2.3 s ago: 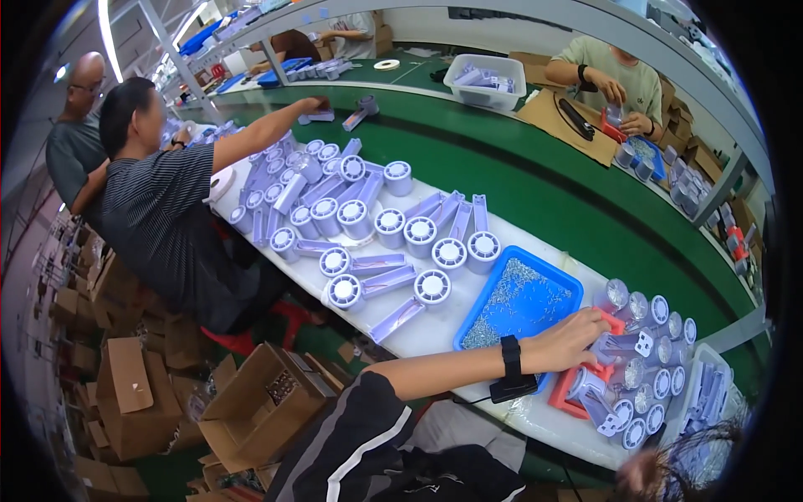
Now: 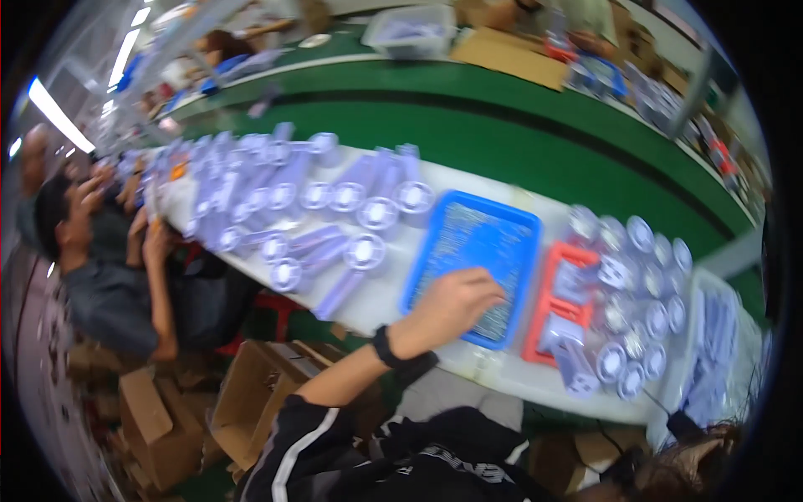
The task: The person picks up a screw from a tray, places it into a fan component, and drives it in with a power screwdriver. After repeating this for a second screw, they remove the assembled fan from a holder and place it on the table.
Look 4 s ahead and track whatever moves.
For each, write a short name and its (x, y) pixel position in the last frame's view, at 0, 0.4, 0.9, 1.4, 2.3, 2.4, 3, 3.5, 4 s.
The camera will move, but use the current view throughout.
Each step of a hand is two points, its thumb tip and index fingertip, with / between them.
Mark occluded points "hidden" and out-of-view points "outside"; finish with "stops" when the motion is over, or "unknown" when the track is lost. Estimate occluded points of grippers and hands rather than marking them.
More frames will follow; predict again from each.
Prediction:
black power screwdriver: (686, 429) hidden hidden hidden (667, 494) (666, 488) (665, 493) (660, 489) (653, 488)
small silver screw: hidden hidden (534, 367) (541, 369) (547, 377) (547, 378) (546, 379) (546, 379) (546, 371)
left hand: (498, 302)/(499, 297) (475, 313)/(483, 303) (520, 367)/(534, 359) (526, 371)/(538, 364) (534, 376)/(547, 369) (533, 377)/(546, 371) (533, 379)/(544, 368) (534, 380)/(545, 366) (533, 372)/(546, 359)

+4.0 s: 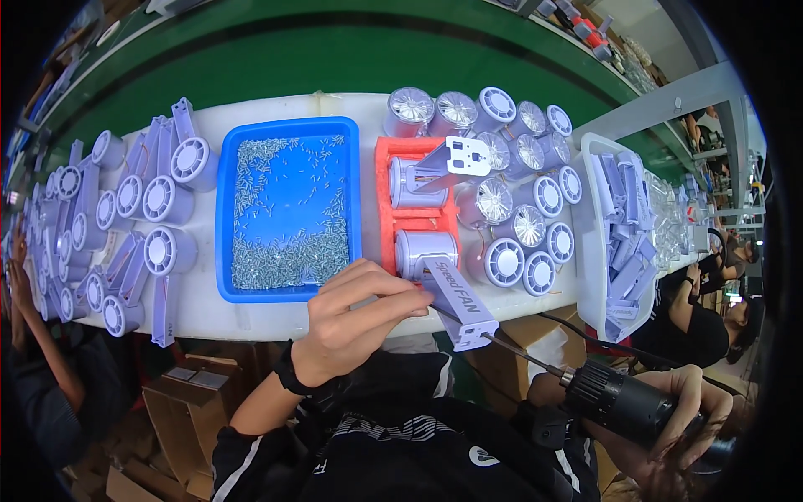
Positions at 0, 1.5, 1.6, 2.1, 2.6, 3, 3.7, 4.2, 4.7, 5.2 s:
black power screwdriver: (627, 405) (600, 391) (603, 390) (616, 396) (613, 398) (599, 396) (591, 389) (595, 385) (594, 385) (629, 397)
left hand: (417, 310)/(426, 293) (419, 290)/(431, 278) (415, 290)/(427, 277) (410, 288)/(418, 276) (409, 294)/(415, 276) (422, 291)/(428, 248) (420, 284)/(431, 249) (421, 284)/(432, 250) (421, 284)/(435, 248) (330, 262)/(331, 229)

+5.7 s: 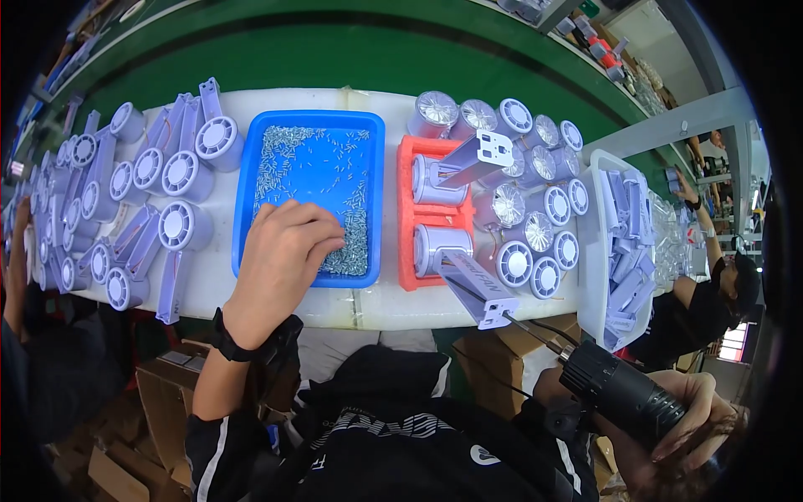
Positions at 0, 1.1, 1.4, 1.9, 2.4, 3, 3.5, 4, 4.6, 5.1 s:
black power screwdriver: (625, 392) (623, 393) (623, 393) (616, 398) (606, 395) (612, 392) (614, 395) (615, 399) (606, 392) (605, 395)
left hand: (335, 242)/(333, 238) (420, 283)/(429, 270) (420, 287)/(426, 272) (430, 294)/(428, 278) (413, 272)/(425, 259) (419, 282)/(433, 264) (428, 286)/(430, 271) (425, 288)/(432, 275) (408, 278)/(432, 260) (408, 276)/(437, 253)
right hand: (677, 479)/(680, 485) (680, 474)/(713, 454) (683, 471)/(711, 448) (697, 461)/(708, 441) (655, 489)/(682, 474) (660, 501)/outside unknown

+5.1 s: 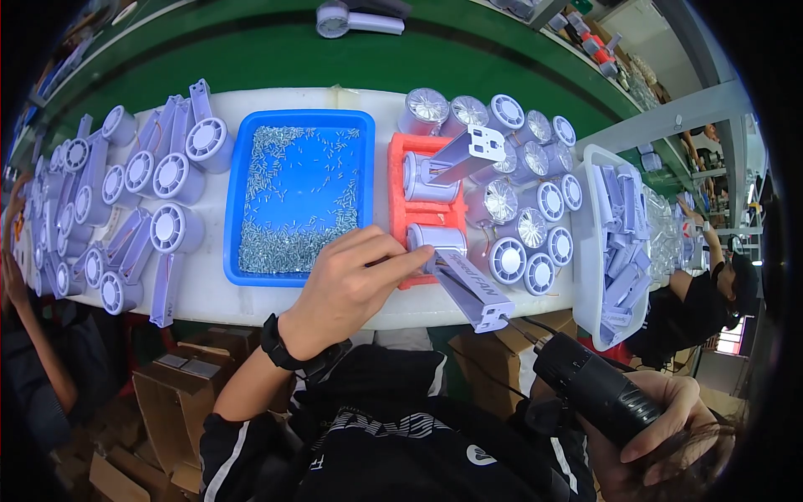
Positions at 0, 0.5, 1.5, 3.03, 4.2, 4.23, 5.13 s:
black power screwdriver: (601, 392) (595, 390) (655, 394) (670, 324) (654, 298) (653, 298) (644, 290)
left hand: (399, 275)/(428, 251) (400, 272)/(425, 250) (320, 261)/(326, 228) (308, 162)/(310, 147) (421, 200)/(422, 189) (419, 199)/(420, 189) (408, 199)/(415, 192)

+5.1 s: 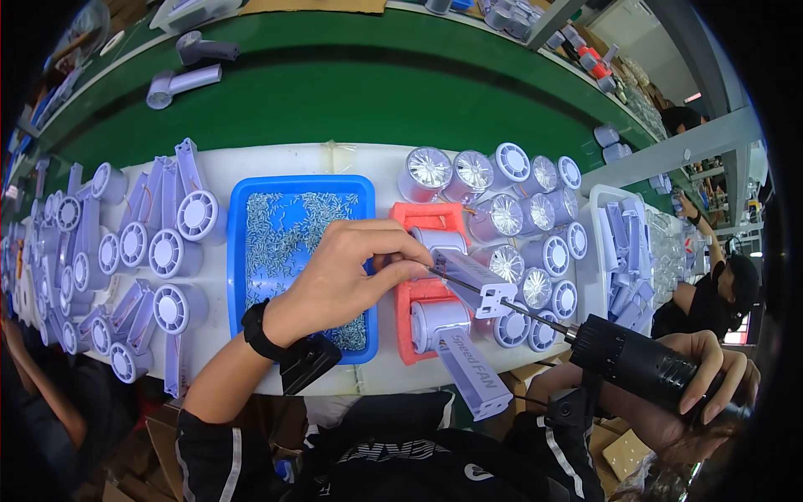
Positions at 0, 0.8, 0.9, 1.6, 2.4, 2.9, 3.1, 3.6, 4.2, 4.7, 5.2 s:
black power screwdriver: (642, 364) (626, 383) (620, 382) (618, 383) (631, 395) (630, 386) (630, 387) (625, 390) (618, 401) (614, 393) (624, 391)
left hand: (413, 271)/(420, 265) (408, 259)/(419, 245) (408, 260)/(420, 246) (407, 259)/(429, 246) (412, 275)/(418, 259) (420, 274)/(427, 259) (423, 275)/(428, 261) (420, 277)/(426, 265) (422, 277)/(419, 265) (423, 285)/(409, 273) (435, 294)/(418, 281)

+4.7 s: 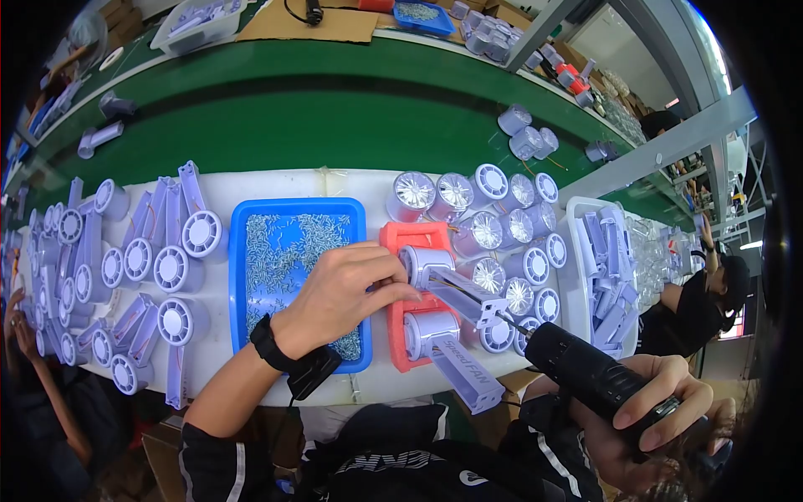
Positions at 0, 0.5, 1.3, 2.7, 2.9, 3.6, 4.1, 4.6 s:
black power screwdriver: (595, 378) (603, 374) (636, 388) (622, 361) (624, 369) (635, 370) (620, 397) (592, 408)

